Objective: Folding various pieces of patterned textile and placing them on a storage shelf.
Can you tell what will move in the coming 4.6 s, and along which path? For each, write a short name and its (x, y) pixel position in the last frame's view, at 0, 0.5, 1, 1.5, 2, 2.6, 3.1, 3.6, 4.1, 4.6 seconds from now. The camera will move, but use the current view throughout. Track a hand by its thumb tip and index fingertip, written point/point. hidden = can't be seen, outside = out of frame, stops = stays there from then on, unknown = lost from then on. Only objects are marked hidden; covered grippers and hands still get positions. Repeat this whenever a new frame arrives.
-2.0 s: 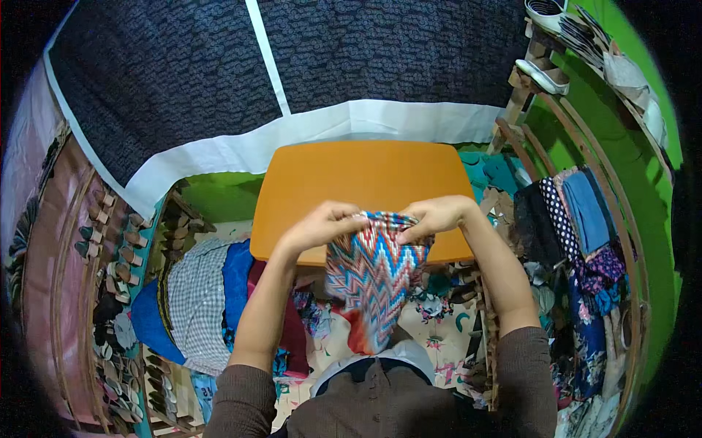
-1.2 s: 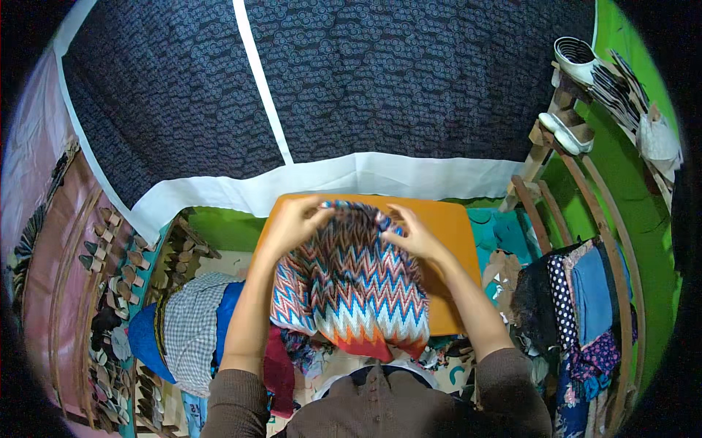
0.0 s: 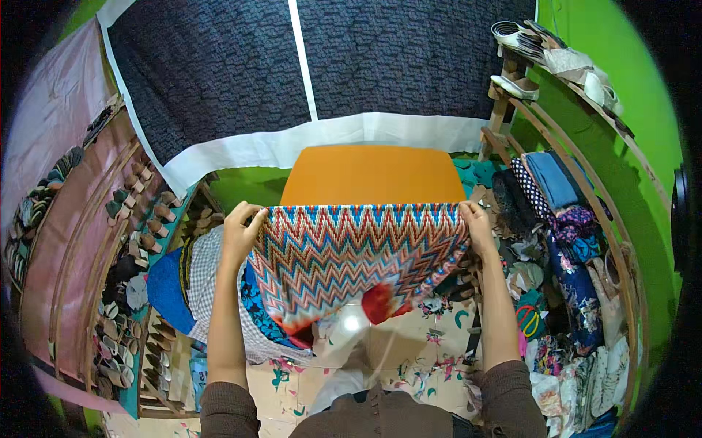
multicolored zigzag patterned cloth: (353, 257) (391, 289) (365, 297) (348, 287) (336, 281) (341, 284) (377, 262) (388, 213) (384, 179) (378, 171)
left hand: (264, 212)/(261, 211) (332, 251)/(335, 261) (344, 255)/(346, 233) (322, 276)/(315, 251) (308, 225)/(315, 215) (319, 293)/(321, 285) (307, 259)/(303, 248) (302, 191)/(298, 189) (316, 147)/(316, 143) (323, 127)/(322, 124)
right hand: (462, 205)/(456, 206) (432, 222)/(425, 227) (357, 252)/(350, 243) (361, 237)/(358, 243) (358, 259)/(358, 234) (372, 204)/(367, 208) (459, 185)/(452, 181) (477, 154)/(471, 157) (454, 137)/(452, 142) (440, 129)/(440, 133)

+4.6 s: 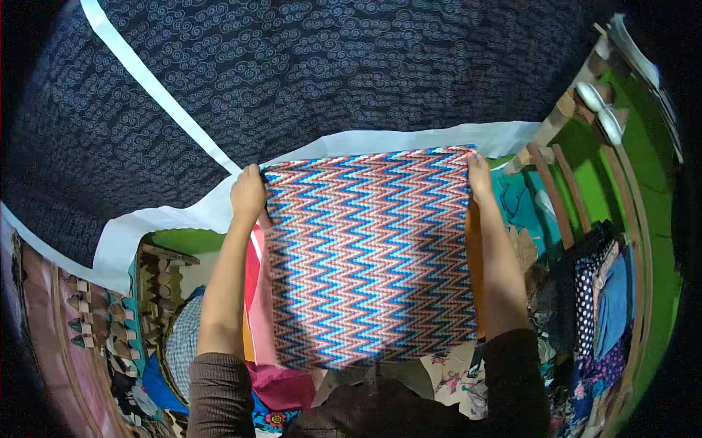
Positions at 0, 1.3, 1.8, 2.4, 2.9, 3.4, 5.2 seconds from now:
multicolored zigzag patterned cloth: (367, 260) (368, 298) (363, 304) (360, 303) (357, 302) (353, 296) (364, 301)
left hand: (259, 181)/(255, 175) (297, 361)/(300, 345) (282, 266)/(280, 262) (268, 265)/(261, 269) (246, 279)/(245, 279) (284, 334)/(278, 331) (384, 334)/(383, 313)
right hand: (469, 152)/(465, 154) (480, 307)/(471, 307) (419, 238)/(421, 233) (427, 236)/(431, 233) (428, 235)/(431, 232) (330, 322)/(320, 319) (457, 304)/(467, 289)

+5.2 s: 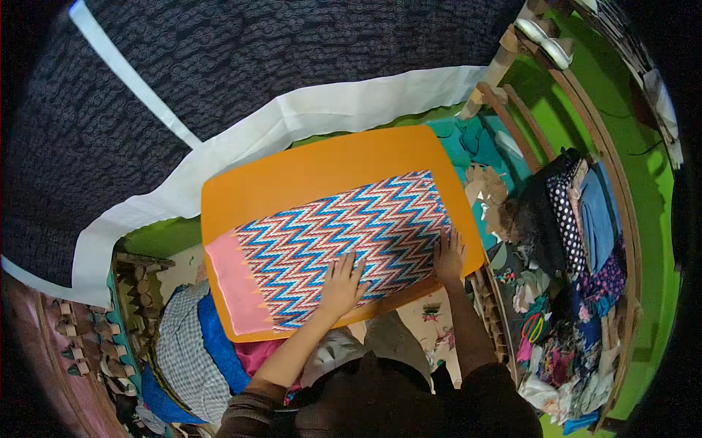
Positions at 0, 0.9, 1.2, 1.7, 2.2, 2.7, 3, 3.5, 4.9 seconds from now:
multicolored zigzag patterned cloth: (340, 252) (351, 250) (326, 256) (271, 285) (270, 273) (275, 272) (275, 272) (282, 272) (283, 279)
left hand: (367, 284)/(362, 260) (445, 267)/(445, 255) (411, 277)/(403, 259) (246, 334)/(230, 327) (273, 277)/(267, 257) (238, 285)/(236, 276) (251, 279)/(241, 268) (241, 245)/(235, 228) (244, 287)/(229, 273)
right hand: (435, 243)/(442, 227) (414, 195)/(405, 190) (381, 187)/(374, 182) (225, 237)/(226, 219) (292, 250)/(281, 237) (288, 257)/(278, 248) (319, 248)/(314, 230) (321, 212)/(314, 202) (328, 266)/(331, 246)

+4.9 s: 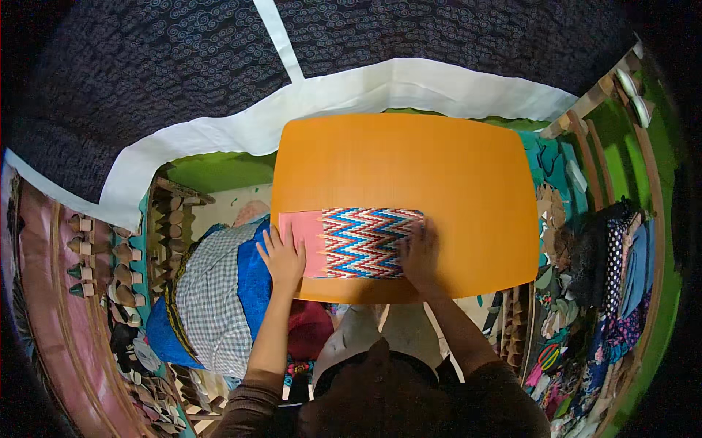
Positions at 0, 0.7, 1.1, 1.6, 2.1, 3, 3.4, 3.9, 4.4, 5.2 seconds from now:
multicolored zigzag patterned cloth: (353, 243) (360, 237) (336, 231) (342, 234) (341, 233) (561, 315) (623, 281) (625, 270) (628, 268) (630, 273)
left hand: (306, 241)/(292, 223) (317, 239)/(302, 223) (309, 233)/(296, 222) (321, 249)/(314, 250) (358, 253)/(348, 228) (569, 290)/(565, 287) (636, 247)/(632, 257) (636, 240)/(632, 238) (636, 244)/(635, 234) (609, 297)/(625, 283)
right hand: (402, 240)/(411, 221) (393, 218)/(402, 204) (360, 221)/(360, 207) (364, 238)/(362, 219) (358, 239)/(360, 225) (580, 328)/(572, 312) (636, 299)/(632, 286) (636, 292)/(638, 283) (637, 293)/(636, 289) (612, 312)/(623, 305)

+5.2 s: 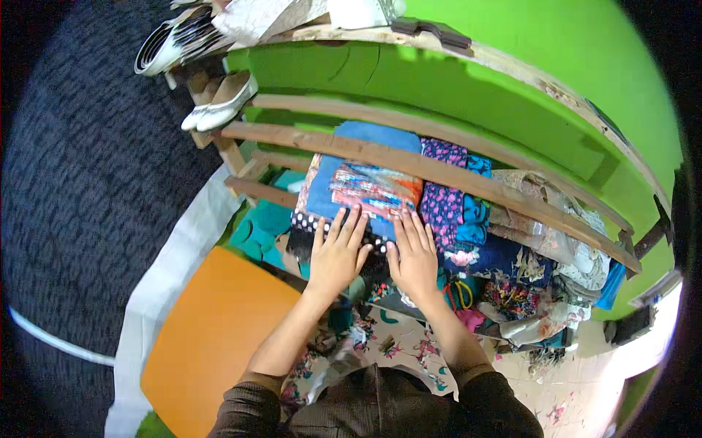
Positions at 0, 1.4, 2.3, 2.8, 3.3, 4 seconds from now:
left hand: (368, 248)/(362, 217) outside outside outside outside outside
right hand: (391, 247)/(396, 222) outside outside outside outside outside

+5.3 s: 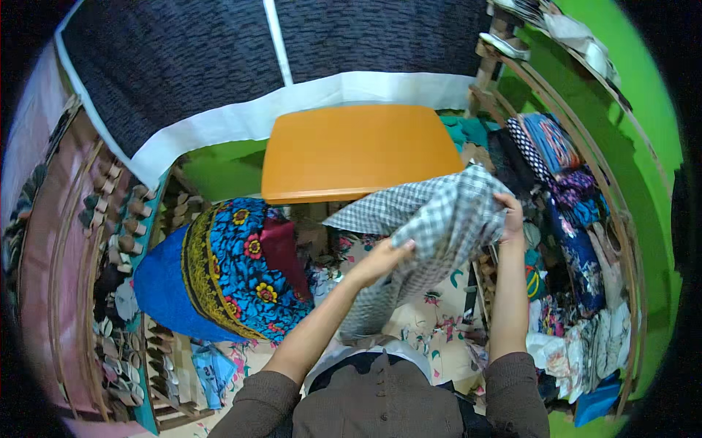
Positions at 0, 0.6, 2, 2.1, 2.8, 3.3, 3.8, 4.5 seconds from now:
gray and white checkered cloth: (428, 235) (405, 214) (362, 135) (358, 139) (351, 150) (348, 159) (343, 151) (352, 151)
left hand: (408, 241)/(413, 244) (343, 200)/(346, 194) (308, 99)/(305, 108) (308, 103)/(304, 111) (343, 157)/(329, 149) (301, 189)/(292, 184) (278, 170)/(274, 177) (308, 166)/(309, 171)
right hand: (494, 196)/(481, 189) (467, 171)/(459, 165) (403, 80)/(403, 75) (397, 84)/(397, 80) (362, 155)/(361, 145) (355, 162)/(361, 149) (345, 174)/(348, 162) (345, 177)/(349, 166)

